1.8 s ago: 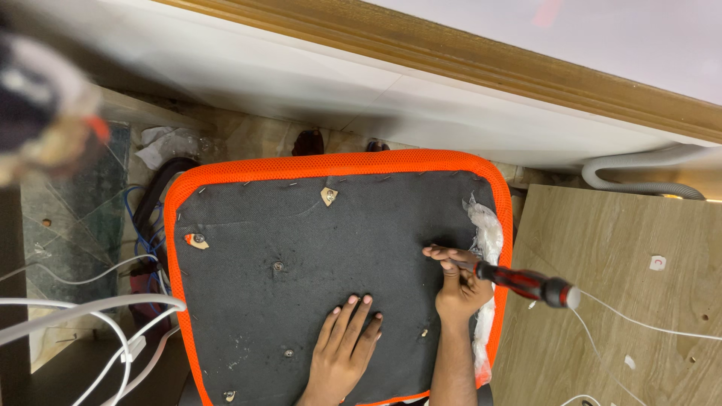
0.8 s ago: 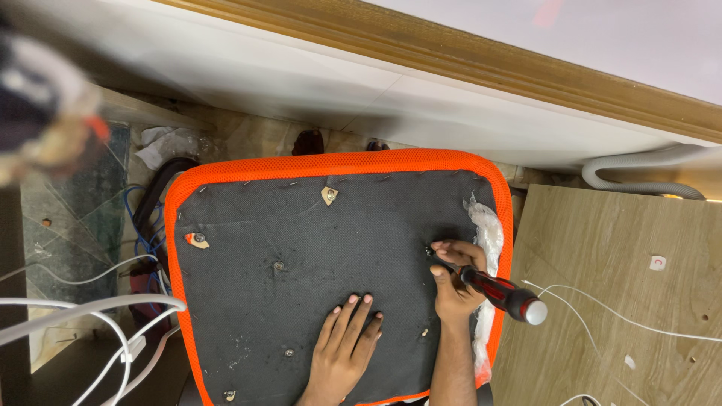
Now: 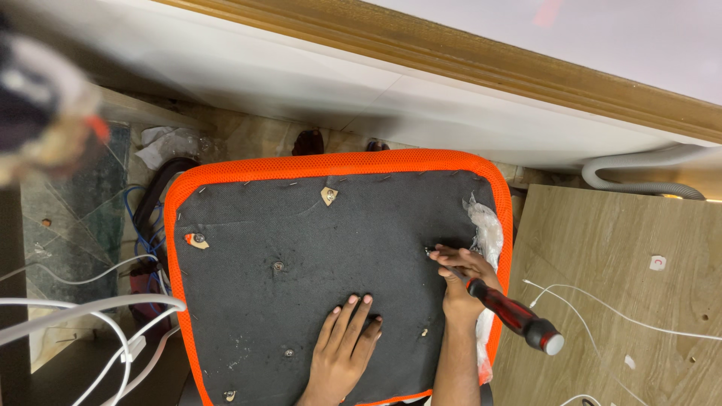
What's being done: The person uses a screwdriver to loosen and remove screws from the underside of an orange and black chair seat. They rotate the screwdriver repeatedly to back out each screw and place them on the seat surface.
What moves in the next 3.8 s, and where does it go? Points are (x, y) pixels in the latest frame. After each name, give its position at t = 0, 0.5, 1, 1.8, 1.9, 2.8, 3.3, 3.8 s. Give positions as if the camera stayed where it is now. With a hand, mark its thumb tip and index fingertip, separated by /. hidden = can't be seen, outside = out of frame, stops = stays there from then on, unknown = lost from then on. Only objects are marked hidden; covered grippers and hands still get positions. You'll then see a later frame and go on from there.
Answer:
red and black screwdriver: (496, 301) (491, 293) (505, 256) (518, 286) (510, 288) (524, 299) (510, 308) (496, 304)
right hand: (444, 261)/(455, 254) (432, 260)/(445, 253) (437, 258)/(451, 248) (458, 260)/(459, 260) (455, 260)/(456, 259) (457, 263)/(464, 264) (450, 261)/(456, 263) (445, 259)/(450, 261)

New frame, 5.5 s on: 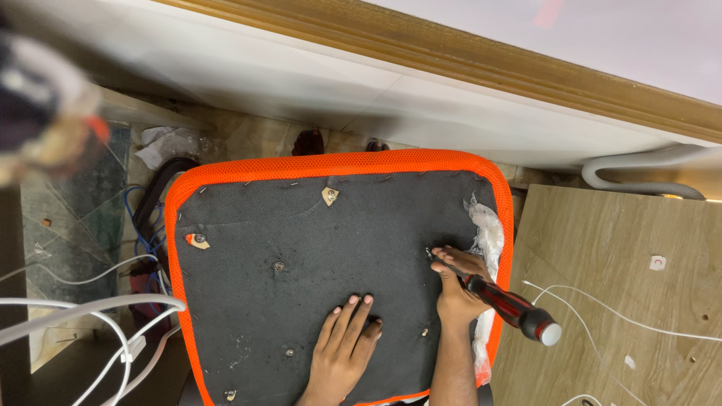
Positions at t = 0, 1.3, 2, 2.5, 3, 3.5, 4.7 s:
red and black screwdriver: (493, 295) (503, 280) (510, 279) (490, 292) (518, 286) (534, 278) (517, 297)
right hand: (436, 257)/(447, 259) (439, 257)/(444, 252) (443, 256)/(446, 252) (436, 256)/(443, 254) (446, 259)/(453, 257) (464, 270)/(468, 269) (452, 260)/(457, 258)

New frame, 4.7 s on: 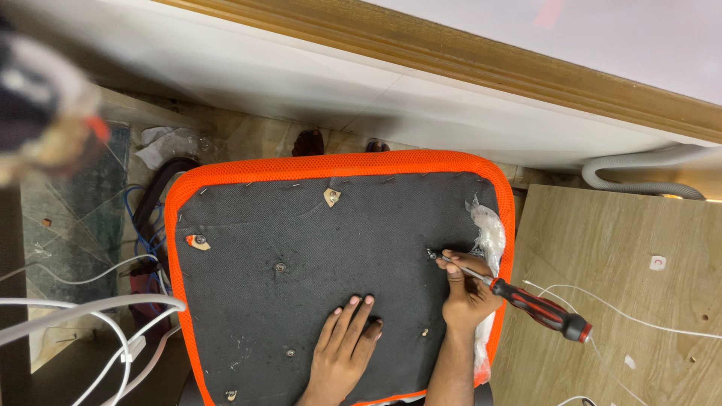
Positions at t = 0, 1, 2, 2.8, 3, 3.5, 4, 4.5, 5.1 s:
red and black screwdriver: (517, 297) (510, 283) (438, 312) (510, 304) (530, 300) (528, 293) (515, 295) (522, 284) (440, 331)
left hand: (380, 332)/(376, 325) (381, 333)/(376, 322) (355, 338)/(354, 336) (346, 342)/(352, 338) (374, 357)/(376, 338) (373, 385)/(384, 360) (370, 384)/(385, 373) (370, 368)/(379, 359) (350, 340)/(353, 329)
right hand: (452, 259)/(457, 257) (444, 293)/(445, 288) (377, 329)/(381, 336) (435, 294)/(440, 293) (462, 270)/(468, 270) (457, 268)/(463, 268) (449, 264)/(454, 263) (456, 284)/(460, 283) (379, 345)/(386, 351)

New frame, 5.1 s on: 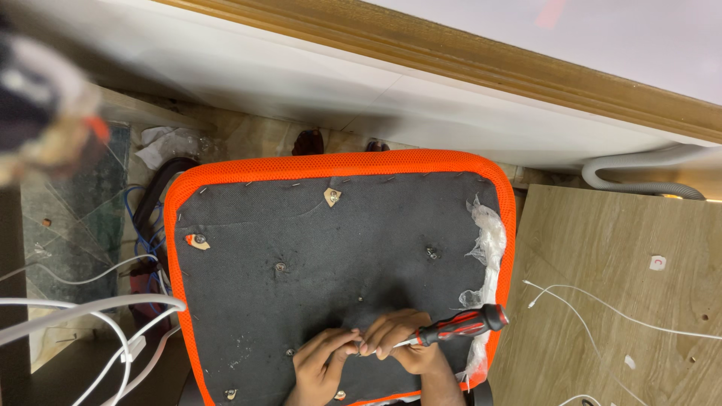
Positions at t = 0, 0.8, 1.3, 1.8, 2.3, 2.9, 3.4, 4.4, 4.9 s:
red and black screwdriver: (440, 332) (465, 315) (501, 316) (488, 292) (473, 263) (493, 272) (484, 283) (448, 270) (435, 293)
orange and black chair seat: (340, 280) (340, 280) (336, 275) (322, 273) stops
left hand: (349, 340)/(353, 330) (339, 345)/(345, 346) (352, 348)/(352, 350) (354, 342)/(348, 337) stops
right hand: (379, 346)/(386, 352) (397, 315)/(401, 314) (444, 264)/(449, 264) (428, 248)/(433, 248) (412, 237)/(416, 236) (428, 240)/(427, 242) (422, 243)/(424, 242) (415, 244)/(416, 240) (408, 246)/(414, 247)

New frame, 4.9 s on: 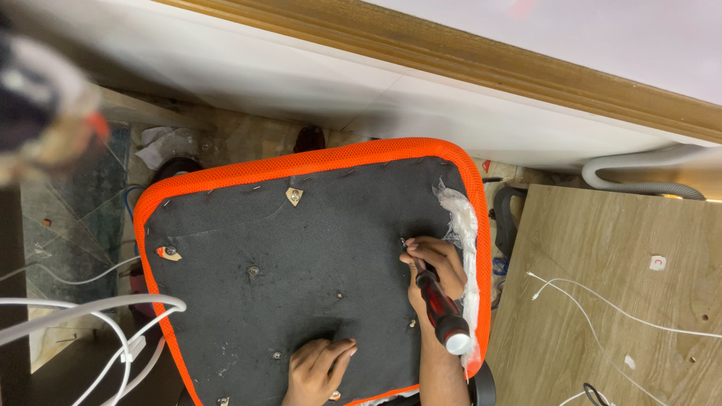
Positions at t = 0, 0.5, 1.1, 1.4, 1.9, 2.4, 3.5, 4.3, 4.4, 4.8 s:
red and black screwdriver: (434, 297) (441, 290) (488, 258) (474, 286) (476, 284) (343, 268) (349, 311) stops
orange and black chair seat: (316, 277) (316, 277) (316, 277) (316, 277) (316, 277) (316, 277) (316, 277) (319, 275) (319, 268) (316, 257)
left hand: (352, 348)/(348, 341) (352, 348)/(347, 341) (352, 347)/(347, 341) (352, 347)/(347, 341) (353, 347)/(347, 340) (353, 348)/(348, 340) (356, 336)/(349, 333) (356, 333)/(351, 329) (355, 328)/(351, 325) (355, 317)/(349, 314)
right hand: (407, 250)/(412, 251) (401, 252)/(411, 250) (419, 250)/(426, 244) (408, 249)/(426, 249) (420, 252)/(417, 246) (401, 249)/(403, 252) (413, 247)/(406, 241) (407, 276)/(416, 264) (400, 284)/(405, 272) (402, 278)/(402, 270)

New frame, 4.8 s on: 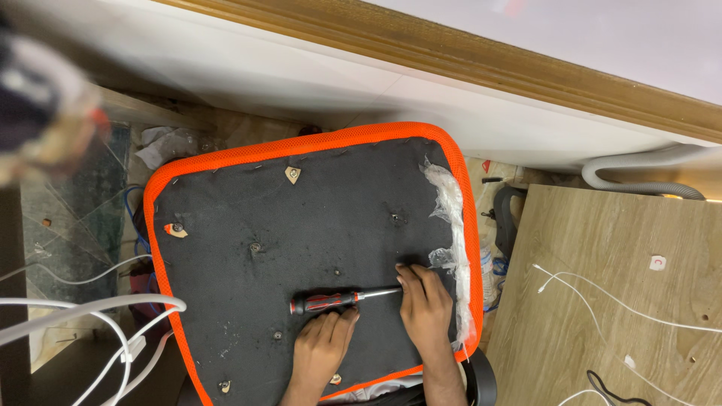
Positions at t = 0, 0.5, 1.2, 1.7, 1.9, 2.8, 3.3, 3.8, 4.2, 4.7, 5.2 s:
right hand: (402, 277)/(401, 269) (414, 315)/(419, 308) (422, 308)/(414, 307) (423, 309)/(413, 304) (420, 309)/(411, 302) (400, 307)/(410, 296) (396, 304)/(412, 297) (397, 304)/(408, 294) (406, 307)/(404, 298) stops

